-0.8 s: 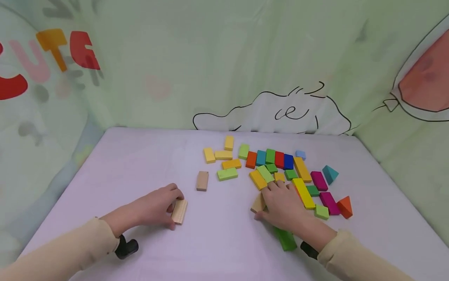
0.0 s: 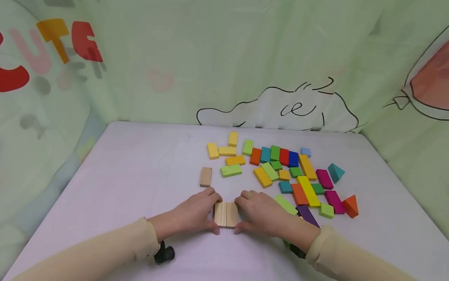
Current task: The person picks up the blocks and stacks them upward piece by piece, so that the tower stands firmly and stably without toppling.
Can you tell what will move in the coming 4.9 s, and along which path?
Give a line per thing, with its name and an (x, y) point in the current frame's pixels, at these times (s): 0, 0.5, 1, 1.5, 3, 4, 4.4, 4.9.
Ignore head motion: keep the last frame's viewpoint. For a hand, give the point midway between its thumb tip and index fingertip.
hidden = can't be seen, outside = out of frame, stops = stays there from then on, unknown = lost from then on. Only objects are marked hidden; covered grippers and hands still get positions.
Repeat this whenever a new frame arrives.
plain natural wood block: (206, 176) (206, 176) (206, 176) (201, 190) (213, 214) stops
orange-yellow block: (262, 176) (262, 176) (262, 176) (256, 190) (244, 216) stops
orange-yellow block: (236, 160) (236, 160) (236, 160) (236, 160) (236, 160) (235, 161) (228, 181) (217, 193)
left hand: (231, 217) (231, 214) (215, 179) (212, 192) (229, 216) (221, 216) (221, 214) (221, 208)
right hand: (245, 217) (247, 215) (272, 180) (268, 192) (246, 218) (252, 162) (247, 181) (237, 196)

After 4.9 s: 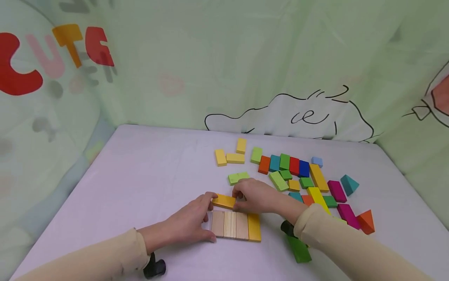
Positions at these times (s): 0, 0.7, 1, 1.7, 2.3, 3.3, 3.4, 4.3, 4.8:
pale yellow block: (236, 158) (236, 158) (236, 158) (236, 158) (235, 159) (249, 206) stops
right hand: (244, 205) (245, 206) (245, 206) (257, 171) (253, 162) (268, 210) (267, 210) (267, 211) (265, 227)

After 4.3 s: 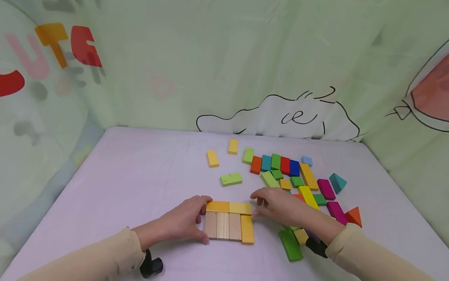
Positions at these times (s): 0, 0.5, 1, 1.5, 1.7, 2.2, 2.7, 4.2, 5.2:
pale yellow block: (213, 158) (213, 158) (213, 158) (213, 158) (213, 158) (213, 160) (216, 165) (216, 247) (217, 247)
right hand: (259, 211) (257, 226) (257, 227) (253, 207) (239, 175) (225, 159) (232, 165) (237, 252) (255, 174)

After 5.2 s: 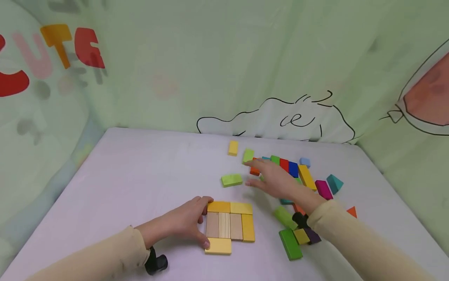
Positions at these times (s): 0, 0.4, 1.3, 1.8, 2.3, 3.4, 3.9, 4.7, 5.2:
pale yellow block: (233, 148) (233, 149) (227, 157) (241, 187) (255, 250) (244, 245) stops
right hand: (255, 175) (245, 151) (244, 160) (259, 190) (272, 253) (266, 251) (266, 251) (262, 240) (264, 212)

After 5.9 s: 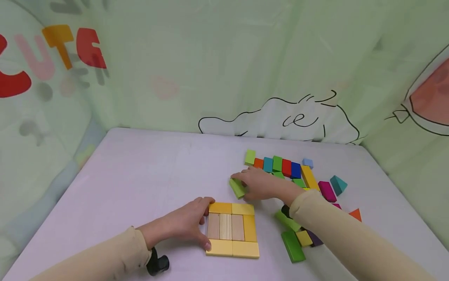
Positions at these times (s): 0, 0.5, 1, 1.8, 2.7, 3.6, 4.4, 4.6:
light green block: (237, 187) (239, 184) (222, 223) stops
light green block: (272, 181) (272, 181) (272, 181) (272, 181) (272, 183) (266, 189) (248, 225) (246, 226)
right hand: (247, 188) (251, 188) (234, 224) (232, 224) (281, 184) (278, 191) (260, 226) (259, 227)

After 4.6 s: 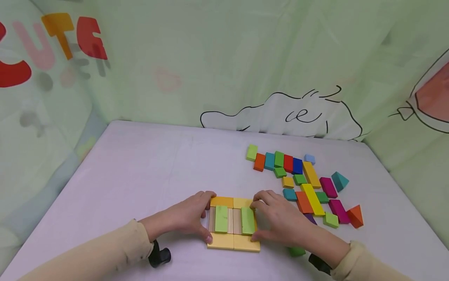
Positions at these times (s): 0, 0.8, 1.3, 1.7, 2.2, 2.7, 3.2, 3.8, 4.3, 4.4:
light green block: (252, 152) (252, 152) (252, 152) (247, 156) (240, 167) stops
long bright yellow block: (315, 202) (315, 202) (315, 202) (315, 202) (315, 202) (315, 202) (311, 196) (305, 187) (241, 210) (239, 212)
right hand: (260, 222) (262, 215) (264, 158) (256, 158) (267, 165) (323, 201) (325, 207) (322, 203) (262, 215) (260, 216)

